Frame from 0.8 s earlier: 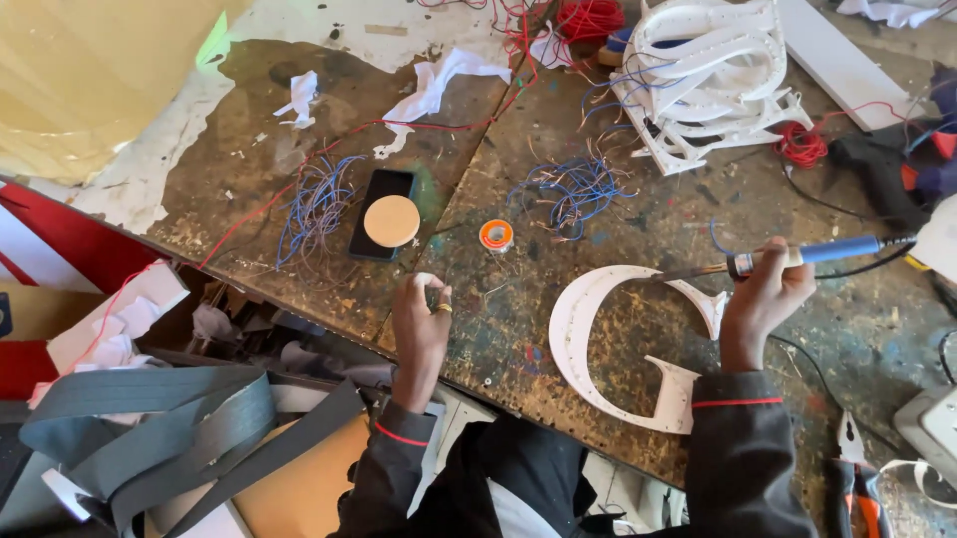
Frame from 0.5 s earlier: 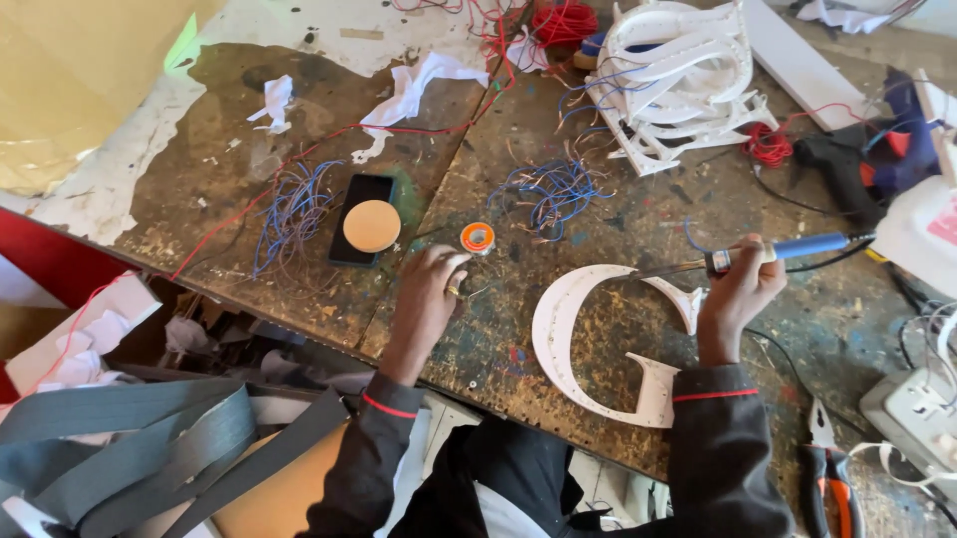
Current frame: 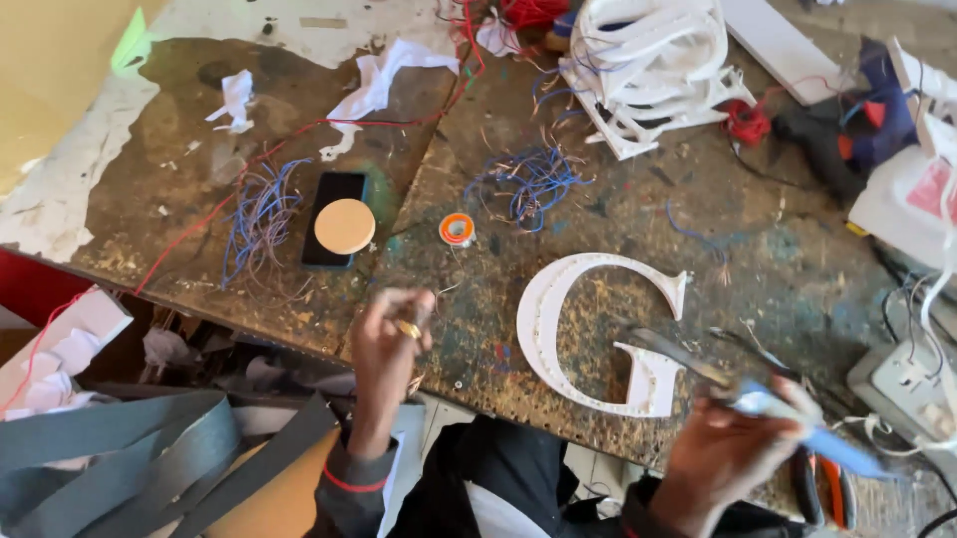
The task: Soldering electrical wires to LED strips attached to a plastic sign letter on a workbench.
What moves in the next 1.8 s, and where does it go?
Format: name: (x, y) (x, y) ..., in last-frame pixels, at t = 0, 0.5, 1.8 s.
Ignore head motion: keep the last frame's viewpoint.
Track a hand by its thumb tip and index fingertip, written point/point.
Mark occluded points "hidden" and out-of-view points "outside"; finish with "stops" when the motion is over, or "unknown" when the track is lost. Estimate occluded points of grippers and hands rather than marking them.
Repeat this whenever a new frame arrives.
blue-handled soldering iron: (755, 400) (614, 356) (507, 352)
short thin wire piece: hidden (544, 377) (476, 388)
left hand: (428, 302)/(429, 301) (526, 390)/(515, 404) (478, 393)/(470, 388)
right hand: (797, 425)/(777, 390) (566, 401)/(614, 387) (491, 386)/(501, 385)

